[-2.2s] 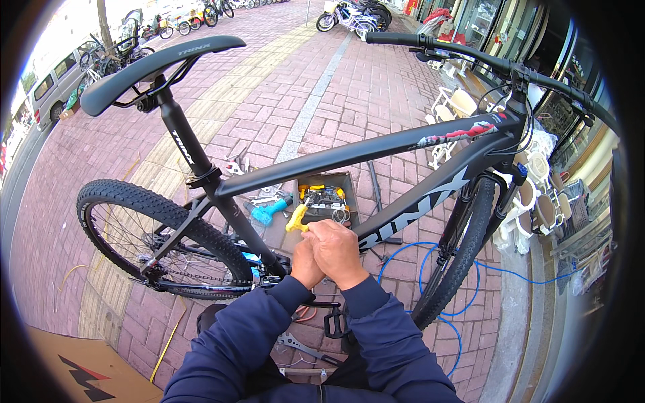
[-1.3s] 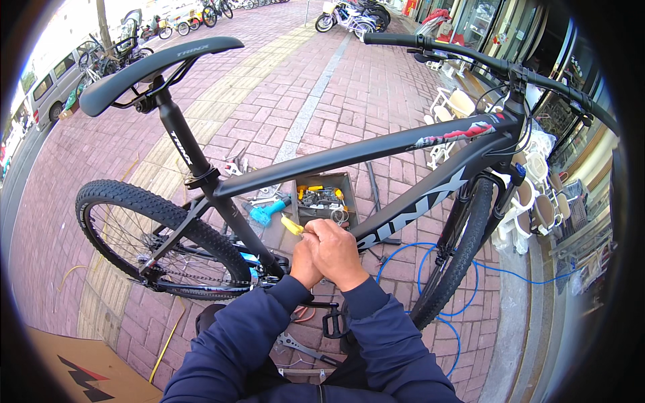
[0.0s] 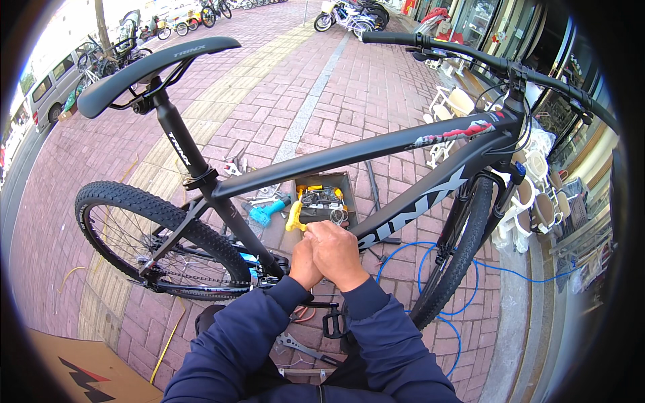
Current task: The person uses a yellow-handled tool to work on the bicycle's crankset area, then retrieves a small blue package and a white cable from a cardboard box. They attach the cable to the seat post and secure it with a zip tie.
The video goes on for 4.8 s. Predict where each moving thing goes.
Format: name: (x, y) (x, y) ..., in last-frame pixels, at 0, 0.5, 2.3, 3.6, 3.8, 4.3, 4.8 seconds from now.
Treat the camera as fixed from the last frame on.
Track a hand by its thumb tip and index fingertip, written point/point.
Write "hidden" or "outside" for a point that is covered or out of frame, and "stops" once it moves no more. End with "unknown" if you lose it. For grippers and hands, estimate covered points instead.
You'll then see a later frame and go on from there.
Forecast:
yellow T-handle hex key: (295, 222) (292, 227) (284, 238) (285, 242) (282, 241) (282, 239) (283, 235)
left hand: (333, 250)/(329, 242) (332, 253)/(327, 244) (329, 251)/(327, 247) (329, 250)/(325, 242) (329, 250)/(325, 243) (286, 242)/(300, 245) (270, 240)/(272, 230)
right hand: (310, 235)/(310, 229) (304, 238)/(309, 235) (303, 243)/(304, 241) (298, 245)/(301, 241) (296, 246)/(298, 240) (298, 240)/(299, 238) (300, 240)/(298, 237)

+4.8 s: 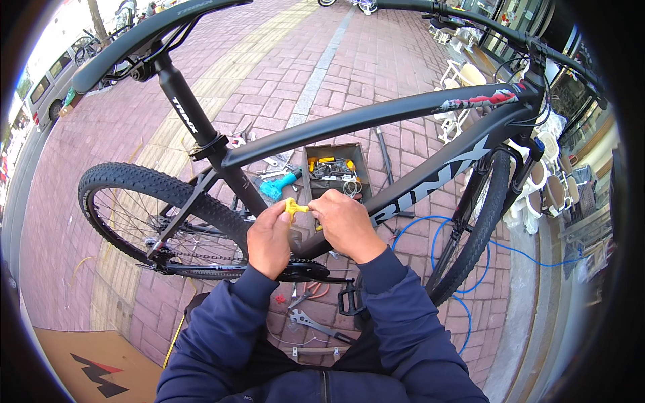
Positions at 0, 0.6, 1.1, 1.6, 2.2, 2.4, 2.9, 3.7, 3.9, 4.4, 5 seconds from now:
yellow T-handle hex key: (297, 208) (302, 195) (300, 197) (305, 203) (305, 203) (305, 203) (305, 205) (305, 201) (307, 204) (311, 202) (299, 202)
left hand: (284, 214)/(286, 203) (300, 201)/(295, 188) (292, 199)/(291, 170) (295, 186)/(293, 170) (295, 187)/(292, 172) (294, 188)/(292, 173) (295, 189)/(293, 174) (298, 188)/(300, 176) (299, 189)/(299, 178) (299, 186)/(305, 178) (305, 196)/(297, 181)
right hand: (316, 212)/(314, 209) (327, 206)/(324, 202) (326, 207)/(323, 205) (322, 211)/(326, 206) (321, 211)/(323, 207) (321, 210)/(329, 207) (322, 211)/(323, 211) (352, 184)/(353, 179) (385, 172)/(383, 167) (385, 177)/(384, 171) (380, 179)/(380, 176)

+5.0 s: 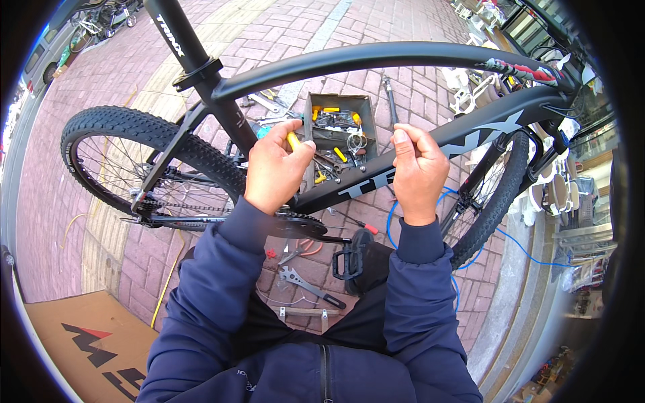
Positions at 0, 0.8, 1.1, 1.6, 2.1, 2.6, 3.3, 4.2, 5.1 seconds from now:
left hand: (309, 142)/(300, 125) (303, 142)/(290, 118) (303, 147)/(295, 124) (308, 147)/(289, 131) (309, 147)/(290, 129) (315, 150)/(293, 130) (310, 143)/(293, 129) (303, 134)/(298, 134) (289, 134)/(286, 128)
right hand: (398, 133)/(397, 130) (391, 135)/(394, 132) (388, 136)/(390, 132) outside outside outside outside (399, 149)/(384, 152) (420, 142)/(405, 145)

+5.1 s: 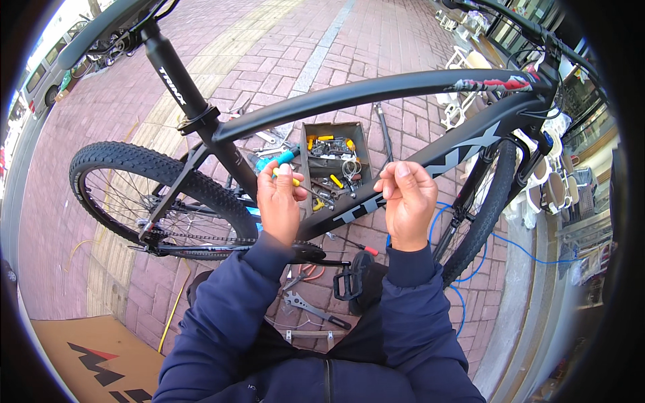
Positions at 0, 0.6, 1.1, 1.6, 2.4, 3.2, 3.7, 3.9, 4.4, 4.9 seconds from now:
yellow T-handle hex key: (295, 182) (304, 177) (304, 173) (308, 170) (316, 166) (309, 172) stops
left hand: (284, 167)/(281, 161) (285, 166)/(289, 154) (281, 165)/(291, 152) (290, 165)/(297, 168) (319, 194)/(315, 184) (350, 197)/(347, 194) (348, 197)/(344, 197) (348, 197)/(345, 196) (347, 198)/(345, 198) (343, 200)/(342, 198)
right hand: (403, 166)/(389, 170) (403, 163)/(390, 166) (401, 163)/(388, 166) (348, 181)/(351, 178) (332, 181)/(335, 180) (334, 188)/(327, 176) (328, 189)/(335, 185) (329, 188)/(334, 182) (331, 189)/(329, 182) (328, 188)/(334, 184)

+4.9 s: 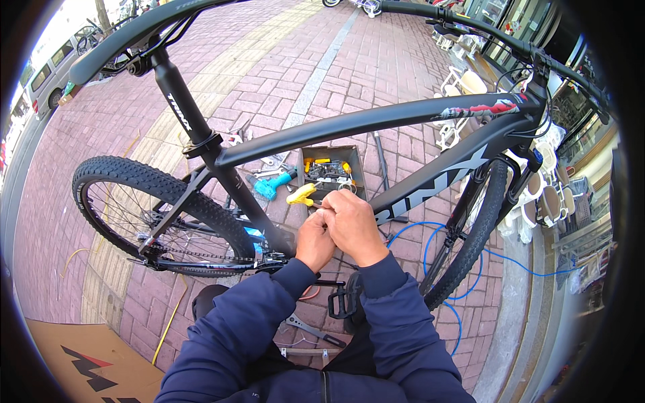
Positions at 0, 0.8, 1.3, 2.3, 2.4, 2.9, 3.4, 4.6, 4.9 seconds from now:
yellow T-handle hex key: (304, 197) (376, 163) (387, 164) (385, 162) (380, 165) (374, 165) (338, 211) (227, 262) hidden
left hand: (337, 222)/(336, 220) (322, 231)/(328, 227) (344, 218)/(341, 216) (347, 220)/(342, 220) (346, 219)/(343, 218) (346, 216)/(349, 206) (294, 241)/(292, 229) (230, 266)/(231, 265) (255, 305)/(256, 300)
right hand: (323, 211)/(328, 207) (363, 184)/(370, 186) (368, 184)/(375, 186) (365, 187)/(371, 187) (363, 189)/(370, 188) (363, 192)/(368, 191) (345, 237)/(349, 235) (306, 324)/(308, 317) (299, 325)/(302, 319)

